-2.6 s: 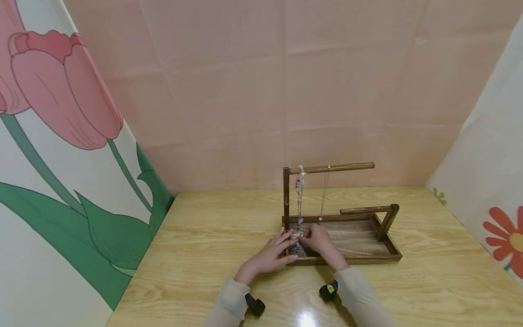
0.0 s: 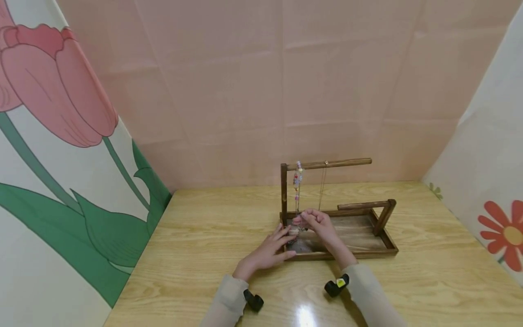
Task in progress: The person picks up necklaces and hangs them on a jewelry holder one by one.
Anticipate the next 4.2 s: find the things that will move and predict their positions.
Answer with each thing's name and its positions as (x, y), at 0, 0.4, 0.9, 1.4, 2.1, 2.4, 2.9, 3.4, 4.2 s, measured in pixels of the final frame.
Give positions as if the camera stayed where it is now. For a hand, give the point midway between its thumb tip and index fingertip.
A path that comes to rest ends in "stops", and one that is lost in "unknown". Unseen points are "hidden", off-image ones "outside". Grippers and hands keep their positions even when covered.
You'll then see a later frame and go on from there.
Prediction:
thin chain necklace with small beads: (300, 232) (300, 231) (299, 226) (304, 221) (311, 215) (316, 211) (318, 203) (322, 198) (334, 194)
right hand: (311, 215) (311, 213) (312, 207) (318, 201) (324, 191) (326, 187) (330, 179) (336, 174) (348, 168)

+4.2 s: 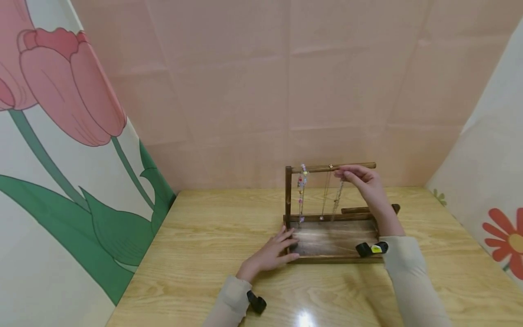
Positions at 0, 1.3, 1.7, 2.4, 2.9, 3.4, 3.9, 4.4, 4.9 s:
thin chain necklace with small beads: (337, 197) (355, 190) (362, 191) (372, 189) (371, 187) (367, 187) (363, 187) (358, 187) (355, 187)
right hand: (352, 171) (372, 164) (379, 161) (391, 157) (389, 155) (381, 153) (376, 153) (372, 155) (369, 157)

